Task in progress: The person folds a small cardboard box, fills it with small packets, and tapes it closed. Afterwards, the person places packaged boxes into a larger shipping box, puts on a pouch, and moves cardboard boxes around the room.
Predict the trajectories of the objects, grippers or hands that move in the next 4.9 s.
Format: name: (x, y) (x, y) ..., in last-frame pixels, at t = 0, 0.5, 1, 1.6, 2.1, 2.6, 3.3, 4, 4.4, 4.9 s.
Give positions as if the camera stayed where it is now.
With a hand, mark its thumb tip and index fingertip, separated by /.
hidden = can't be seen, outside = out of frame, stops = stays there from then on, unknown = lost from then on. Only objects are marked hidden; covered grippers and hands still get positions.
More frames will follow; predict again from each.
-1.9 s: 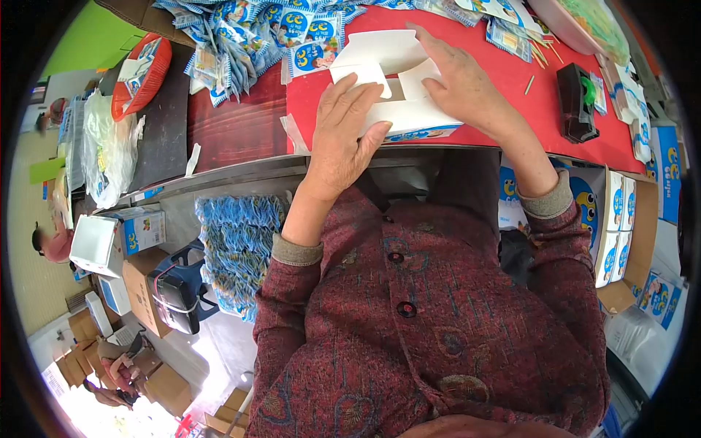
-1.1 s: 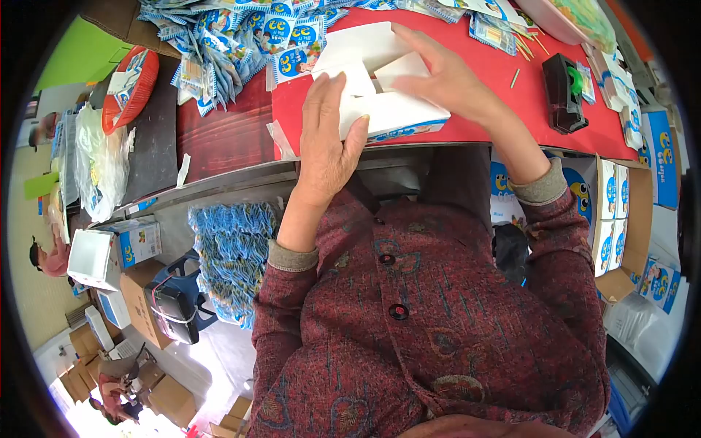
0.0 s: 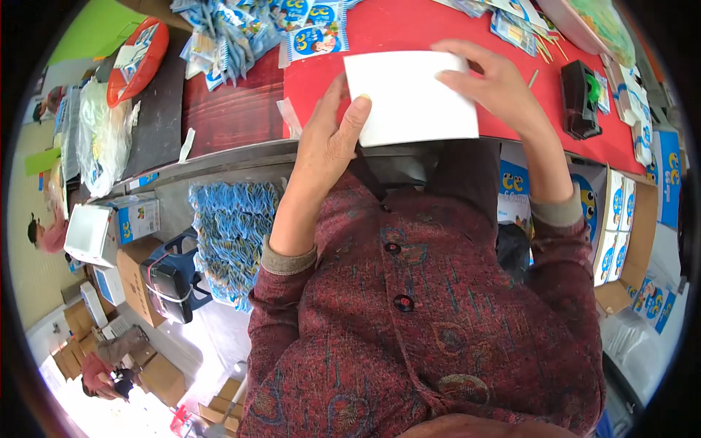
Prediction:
small white and blue cardboard box: (412, 97) (390, 117) (189, 153) (180, 128) (194, 112) (215, 84) (221, 81) stops
stack of blue and white packets: hidden hidden hidden (221, 49) (235, 46) (356, 15) (380, 31) stops
left hand: (371, 101)/(342, 80) (324, 110)/(341, 90) (175, 203)/(169, 191) (218, 159)/(155, 177) (219, 147)/(163, 155) (246, 122)/(184, 114) unknown
right hand: (443, 79)/(434, 53) (462, 171)/(458, 160) (253, 38)/outside (229, 54)/(266, 16) (236, 40)/(266, 15) outside (446, 27)/(448, 7) outside unknown

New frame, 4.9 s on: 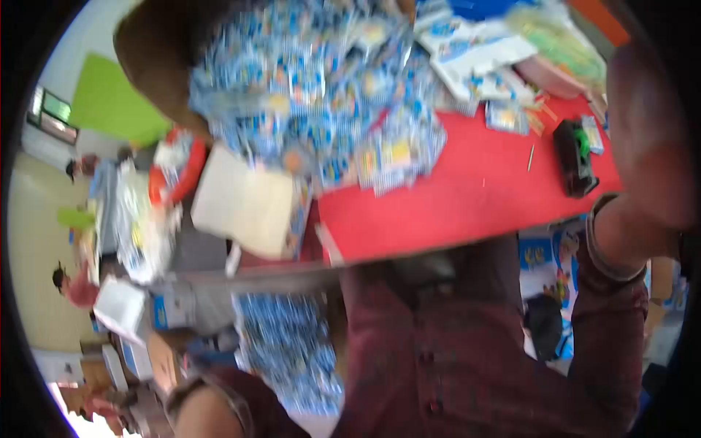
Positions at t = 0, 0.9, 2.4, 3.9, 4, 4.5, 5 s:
stack of blue and white packets: (396, 157) (396, 157) (396, 157) (387, 215) (385, 221) (383, 224) (391, 223)

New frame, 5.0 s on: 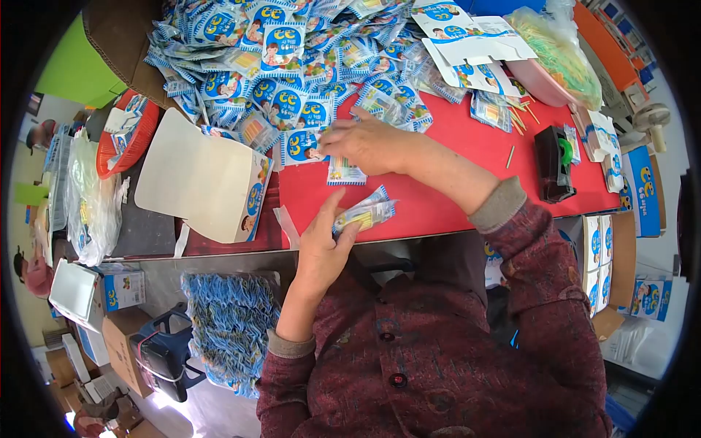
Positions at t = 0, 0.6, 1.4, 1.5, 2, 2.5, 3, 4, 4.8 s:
stack of blue and white packets: (364, 210) (364, 226) (373, 216) (374, 217) (380, 219) (373, 214) (372, 221) (379, 217) (383, 211)
blue and white packet: (346, 166) (350, 207) hidden hidden hidden hidden hidden hidden hidden
blue and white packet: hidden (366, 152) (369, 158) (362, 149) (359, 184) hidden hidden hidden hidden
blue and white packet: hidden hidden hidden hidden (382, 143) (376, 154) (369, 209) hidden hidden
blue and white packet: hidden hidden hidden hidden hidden hidden (382, 150) (368, 201) hidden
blue and white packet: hidden hidden hidden hidden hidden hidden (413, 150) (413, 150) (372, 176)
left hand: (356, 224)/(347, 204) (354, 231)/(357, 222) (360, 225)/(355, 211) (360, 226)/(355, 212) (358, 225)/(361, 213) (365, 222)/(355, 195) (357, 222)/(356, 208) (365, 220)/(359, 201) (367, 226)/(361, 203)
right hand: (344, 162)/(325, 155) (363, 212)/(352, 202) (372, 155)/(361, 144) (378, 152)/(366, 142) (373, 175)/(362, 168) (388, 147)/(363, 141) (372, 208)/(370, 198) (369, 200)/(367, 196) (383, 175)/(378, 167)

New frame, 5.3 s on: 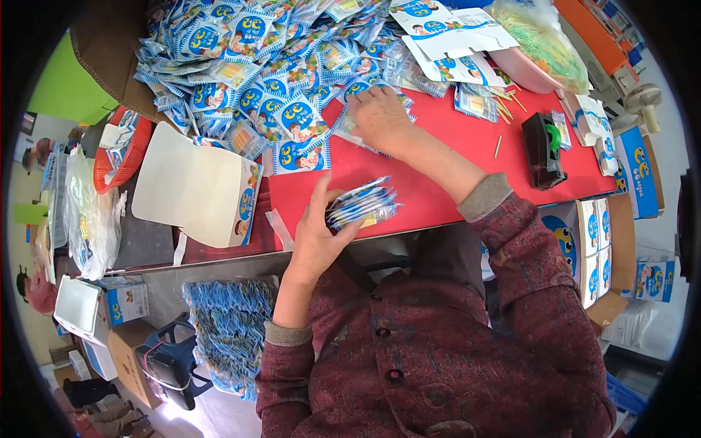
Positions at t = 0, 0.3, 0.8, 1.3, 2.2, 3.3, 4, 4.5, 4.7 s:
blue and white packet: (353, 126) (356, 128) (361, 138) (350, 182) hidden hidden hidden hidden hidden
blue and white packet: (357, 91) (357, 91) (357, 91) (357, 91) (357, 91) (376, 87) hidden hidden hidden
blue and white packet: hidden hidden hidden hidden (365, 113) (365, 113) (362, 113) (344, 174) (349, 185)
left hand: (358, 221)/(342, 190) (357, 222)/(346, 194) (353, 223)/(343, 194) (357, 225)/(346, 198) (357, 226)/(347, 194) (360, 222)/(343, 186) (359, 222)/(343, 180) (358, 223)/(342, 186) (357, 209)/(324, 165)
right hand: (355, 129)/(352, 100) (361, 128)/(356, 101) (367, 128)/(362, 120) (357, 172)/(333, 156) (363, 95)/(365, 80) (388, 91)/(383, 71) (356, 119)/(356, 107) (338, 178)/(345, 178) (343, 195)/(354, 184)

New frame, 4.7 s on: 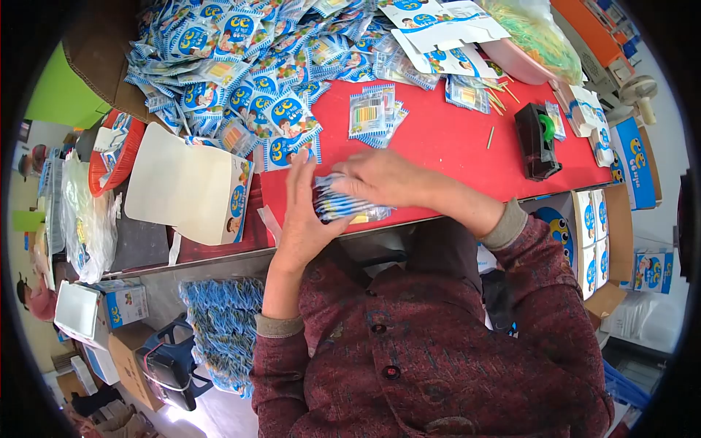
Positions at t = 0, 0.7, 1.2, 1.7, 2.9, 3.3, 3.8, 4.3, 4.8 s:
blue and white packet: (368, 114) (354, 112) (351, 170) hidden hidden hidden hidden hidden hidden
blue and white packet: hidden hidden (373, 129) (373, 129) (367, 129) (342, 142) hidden hidden hidden
blue and white packet: hidden hidden hidden hidden hidden hidden (378, 122) (337, 130) hidden
left hand: (347, 203)/(312, 160) (349, 215)/(329, 172) (358, 212)/(328, 162) (352, 215)/(333, 171) (349, 216)/(327, 167) (350, 216)/(324, 168) (352, 219)/(324, 165) (353, 218)/(321, 161) (345, 217)/(314, 165)
right hand: (333, 188)/(344, 178) (360, 109)/(353, 102) (357, 159)/(342, 166) (391, 106)/(368, 105) (381, 120)/(360, 110) (338, 146)/(336, 143) (348, 163)/(337, 153) (355, 128)/(340, 118) (361, 226)/(327, 168)

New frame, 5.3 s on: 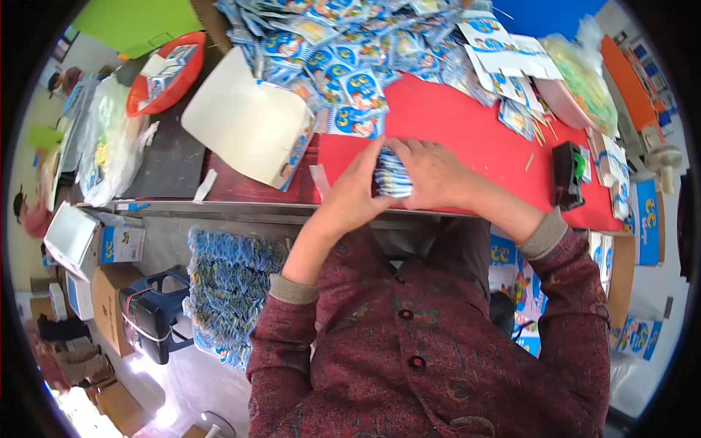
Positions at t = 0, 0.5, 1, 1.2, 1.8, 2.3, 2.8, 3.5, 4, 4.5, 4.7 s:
small white and blue cardboard box: (263, 129) (265, 129) (261, 141) (267, 140) (251, 142) (246, 144) stops
stack of blue and white packets: (394, 173) (413, 128) (265, 130) (270, 137) (257, 152) stops
blue and white packet: (355, 122) (355, 122) (355, 122) (355, 122) (333, 117) (384, 141) (400, 148) (401, 152) (394, 158) (392, 163) (398, 160)
blue and white packet: (363, 90) (363, 90) (363, 90) (363, 90) (363, 90) (363, 90) (363, 90) (363, 90) (352, 103) (387, 107) (384, 126)
blue and white packet: hidden hidden hidden hidden hidden (338, 84) (338, 84) (338, 84) (334, 86) (403, 109) (403, 109)
left hand: (391, 196)/(380, 135) (228, 137)/(220, 124) (234, 152)/(240, 145) (235, 154)/(240, 145) (210, 153)/(212, 145) (321, 169)/(319, 144) (395, 165)/(403, 140) (389, 150)/(392, 111) (389, 161)/(384, 149) (389, 166)/(386, 153) (390, 156)/(395, 146)
right hand: (404, 194)/(395, 140) (414, 142)/(403, 117) (273, 155)/(267, 101) (284, 155)/(278, 106) (296, 104)/(296, 91) (384, 150)/(375, 131) (419, 137)/(408, 128) (407, 152)/(398, 126) (341, 96)/(325, 73) (406, 109)/(402, 101) (405, 127)/(403, 125)

